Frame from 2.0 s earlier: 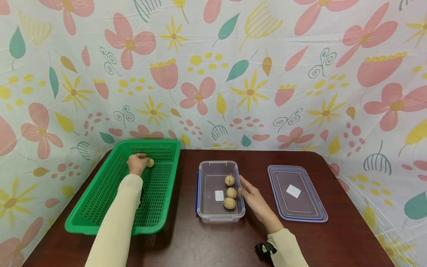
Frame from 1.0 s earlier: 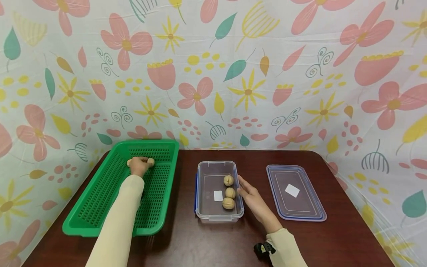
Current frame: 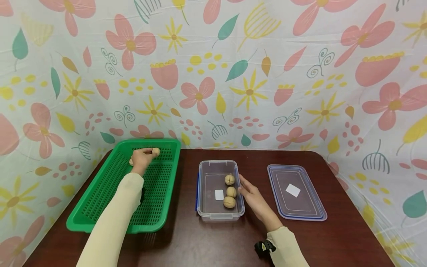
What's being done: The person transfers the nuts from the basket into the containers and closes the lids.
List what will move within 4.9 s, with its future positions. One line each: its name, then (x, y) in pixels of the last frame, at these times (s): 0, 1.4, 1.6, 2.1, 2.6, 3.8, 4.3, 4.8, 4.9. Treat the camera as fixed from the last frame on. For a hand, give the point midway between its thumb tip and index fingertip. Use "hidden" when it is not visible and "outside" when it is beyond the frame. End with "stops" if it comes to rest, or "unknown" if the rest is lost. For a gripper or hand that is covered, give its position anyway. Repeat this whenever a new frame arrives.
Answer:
walnut: (156, 151) (178, 138) (185, 137) (205, 140) (216, 155) (222, 179) (221, 186) (217, 184) (217, 184)
left hand: (162, 151) (185, 137) (192, 136) (213, 140) (223, 155) (230, 179) (228, 179) (229, 163) (228, 158)

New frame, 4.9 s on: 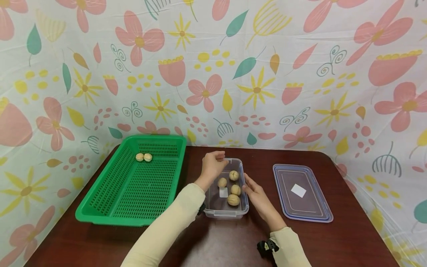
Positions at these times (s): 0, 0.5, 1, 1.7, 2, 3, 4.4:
left hand: (234, 157) (219, 132) (195, 123) (166, 133) (158, 141) (156, 156) (157, 155)

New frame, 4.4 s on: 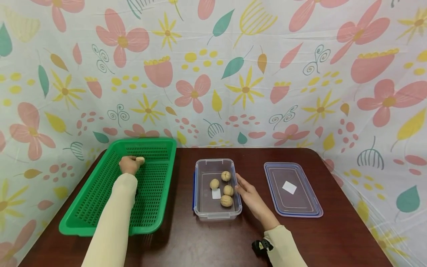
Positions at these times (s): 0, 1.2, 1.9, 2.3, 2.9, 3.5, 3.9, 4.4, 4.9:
walnut: (140, 160) (146, 152) (155, 145) (165, 142) (179, 143) (196, 153) (211, 166) (224, 187) (230, 198)
left hand: (146, 159) (152, 150) (161, 143) (172, 140) (187, 141) (205, 151) (219, 165) (232, 186) (238, 197)

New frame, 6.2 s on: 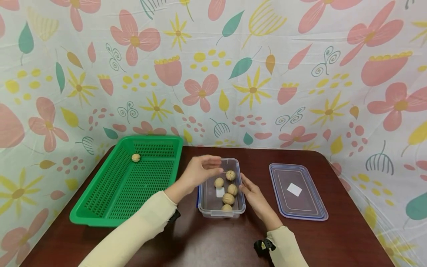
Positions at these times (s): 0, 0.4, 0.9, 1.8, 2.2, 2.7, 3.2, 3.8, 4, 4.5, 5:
walnut: (136, 157) (136, 157) (136, 157) (136, 157) (136, 157) (141, 159) (142, 159) (142, 159) (142, 158) (142, 154) (144, 148)
left hand: (229, 164) (204, 138) (169, 126) (140, 143) (140, 151) (146, 157) (146, 158) (146, 158) (148, 158) (147, 154) (150, 147)

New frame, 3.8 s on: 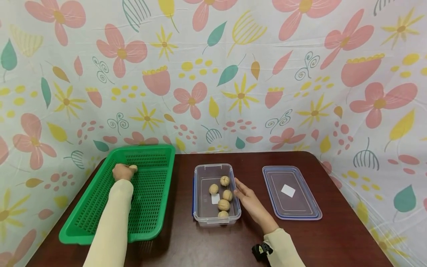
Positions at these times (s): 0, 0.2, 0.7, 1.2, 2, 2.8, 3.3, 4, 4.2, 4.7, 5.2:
walnut: (133, 168) (133, 168) (133, 163) (135, 157) (140, 150) (152, 145) (167, 141) (190, 141) (196, 144) (208, 159) (213, 170)
left hand: (139, 168) (140, 167) (139, 163) (142, 157) (148, 150) (159, 144) (175, 140) (198, 141) (204, 144) (216, 159) (221, 170)

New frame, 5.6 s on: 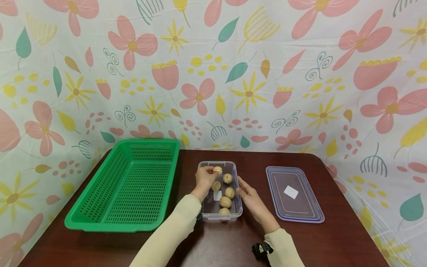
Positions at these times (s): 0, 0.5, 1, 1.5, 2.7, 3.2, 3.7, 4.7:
clear plastic lid with blue rim: (294, 194) (294, 194) (294, 194) (294, 194) (293, 194) (293, 193) (288, 184) (255, 168)
left hand: (225, 170) (222, 169) (222, 167) (250, 168) (287, 202) (289, 201) (286, 194) (247, 177)
right hand: (244, 182) (244, 182) (247, 180) (266, 175) unknown

